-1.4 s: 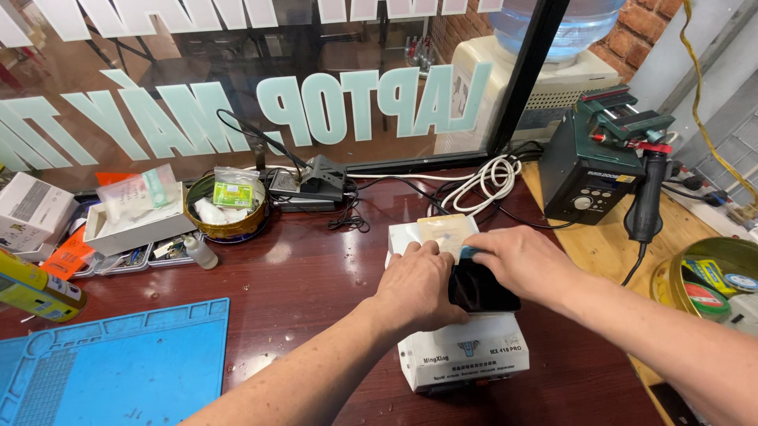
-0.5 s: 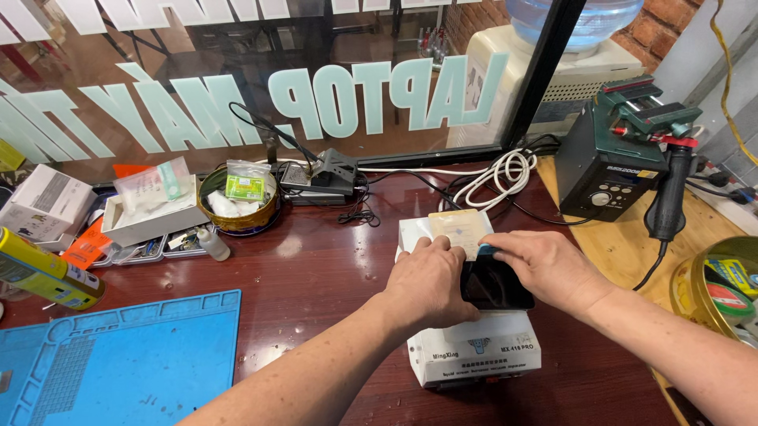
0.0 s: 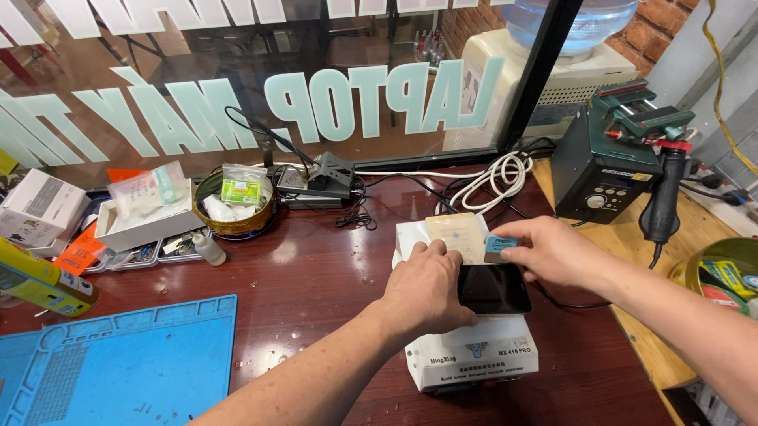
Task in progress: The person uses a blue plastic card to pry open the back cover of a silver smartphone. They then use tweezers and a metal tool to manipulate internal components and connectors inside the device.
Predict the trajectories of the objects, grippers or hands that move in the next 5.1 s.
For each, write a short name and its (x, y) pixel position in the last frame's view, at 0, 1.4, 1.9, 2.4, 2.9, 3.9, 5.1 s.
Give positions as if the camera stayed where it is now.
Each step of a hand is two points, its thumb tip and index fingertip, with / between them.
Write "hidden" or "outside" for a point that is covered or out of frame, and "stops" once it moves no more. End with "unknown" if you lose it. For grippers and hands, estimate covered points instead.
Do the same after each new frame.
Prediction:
silver smartphone with black screen: (477, 289) (482, 289) (434, 255) (450, 248) (444, 232) (443, 253) (447, 262)
small blue pry card: (499, 247) (547, 229) (534, 307) hidden hidden hidden hidden
left hand: (471, 325)/(450, 274) (472, 324)/(452, 272) (438, 250)/(426, 276) (445, 272)/(421, 260) (475, 242)/(418, 160) (473, 304)/(445, 194) (448, 314)/(451, 227)
right hand: (497, 254)/(488, 242) (546, 236)/(548, 220) (533, 310)/(528, 297) (558, 249)/(541, 256) (484, 244)/(462, 239) (471, 255)/(433, 212) (462, 238)/(456, 232)

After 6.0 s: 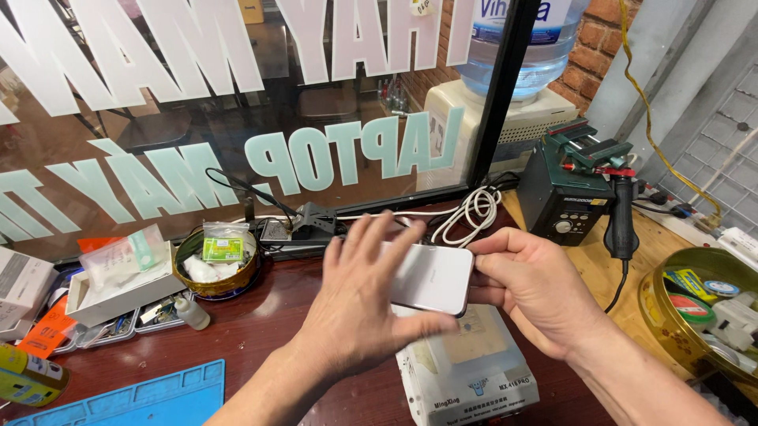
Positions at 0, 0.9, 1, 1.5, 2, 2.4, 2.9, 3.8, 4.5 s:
silver smartphone with black screen: (424, 278) (379, 291) (381, 294) (397, 307) (417, 322) (409, 328) (397, 292) (406, 299) (415, 298)
left hand: (454, 330)/(414, 221) (389, 244)/(362, 223) (393, 247)/(365, 224) (418, 264)/(391, 236) (424, 269)/(408, 243) (443, 313)/(417, 259) (406, 260)/(397, 236) (395, 263)/(401, 250) (368, 241)/(418, 255)
right hand: (478, 252)/(470, 249) (424, 339)/(417, 336) (425, 341)/(420, 337) (430, 330)/(431, 329) (430, 282)/(429, 281) (423, 278)/(422, 271) (408, 298)/(403, 283) (419, 314)/(404, 285) (455, 273)/(423, 275)

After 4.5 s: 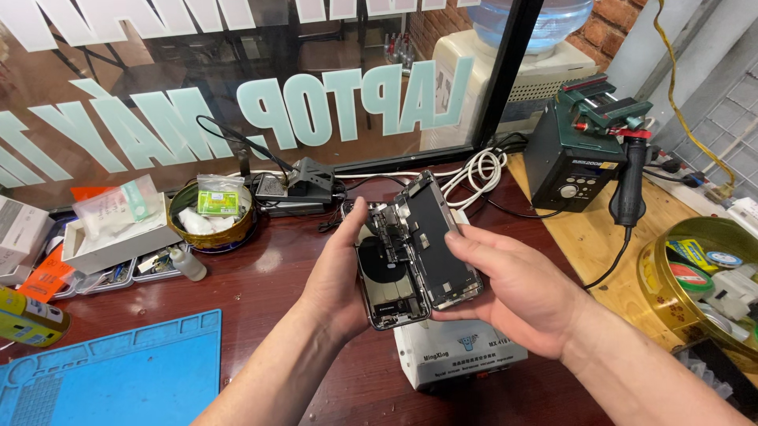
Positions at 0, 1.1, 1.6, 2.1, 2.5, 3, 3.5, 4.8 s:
silver smartphone with black screen: (409, 258) (450, 267) (457, 275) (457, 269) (453, 266) (442, 267) stops
left hand: (362, 199)/(414, 215) (406, 262)/(409, 258) (427, 309)/(418, 237) (427, 255)/(420, 247) (414, 233)/(424, 236) stops
right hand: (451, 233)/(418, 235) (490, 296)/(446, 231) (505, 297)/(479, 236) (515, 226)/(500, 226) (512, 265)/(509, 248) (469, 269)/(462, 250) (462, 269)/(458, 241) (461, 272)/(461, 250)

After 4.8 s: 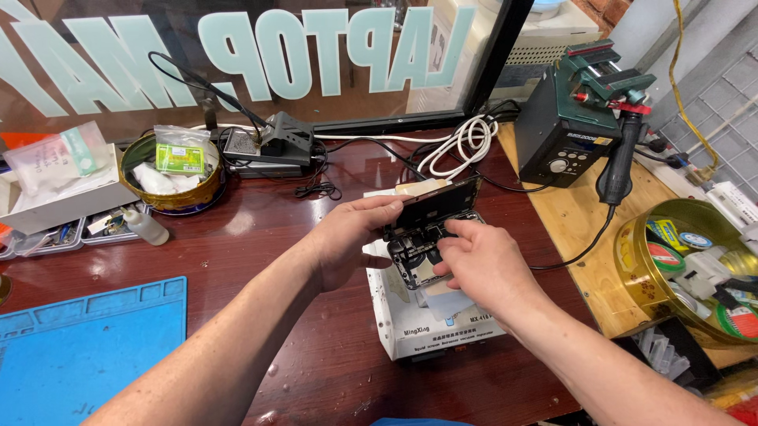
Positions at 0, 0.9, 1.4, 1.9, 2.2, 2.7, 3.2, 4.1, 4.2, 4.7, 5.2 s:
silver smartphone with black screen: (430, 239) (419, 237) (418, 236) (418, 235) (418, 236) (418, 236) (413, 232) (425, 236) (426, 237) (429, 234) (431, 231)
right hand: (447, 246)/(448, 222) (427, 247)/(427, 252) (429, 250)/(429, 250) (428, 253)/(431, 250) (428, 251)/(431, 250) (424, 252)/(431, 248) (424, 246)/(426, 239) (439, 238)/(440, 239) (434, 240)/(435, 242) (431, 244)/(427, 252) (431, 248)/(422, 258)

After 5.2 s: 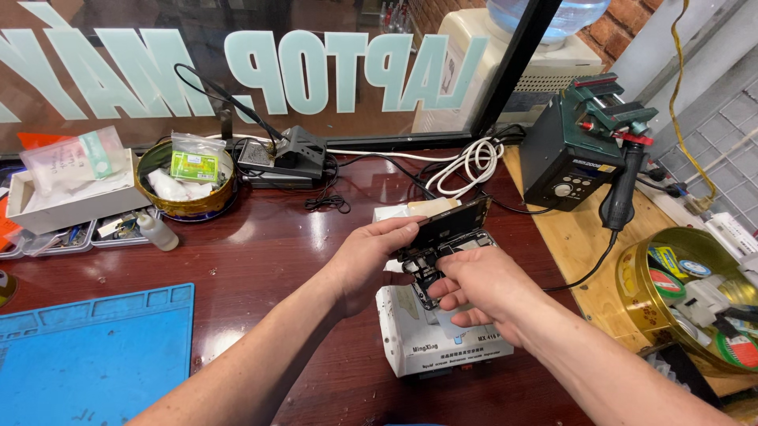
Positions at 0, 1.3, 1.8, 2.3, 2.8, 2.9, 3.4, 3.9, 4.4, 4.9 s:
right hand: (443, 265)/(432, 275) (461, 260)/(460, 255) (454, 265)/(461, 261) (462, 260)/(463, 260) (462, 267)/(459, 260) (460, 266)/(460, 261) (465, 264)/(467, 260) (465, 260)/(462, 255) (472, 261)/(460, 256) (472, 262)/(469, 260)

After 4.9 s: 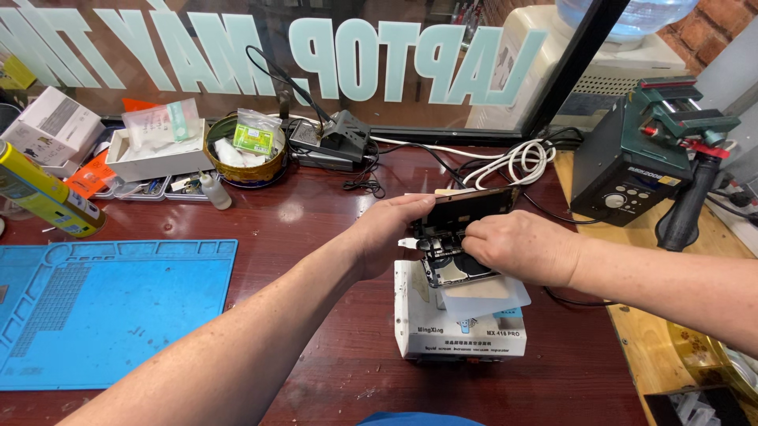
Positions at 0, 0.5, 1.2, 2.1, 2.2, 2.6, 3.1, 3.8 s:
right hand: (484, 252)/(481, 250) (478, 237)/(471, 227) (477, 250)/(487, 224) (439, 258)/(437, 241) (446, 254)/(451, 231) (463, 245)/(463, 232) (466, 253)/(460, 220) (450, 260)/(446, 242)

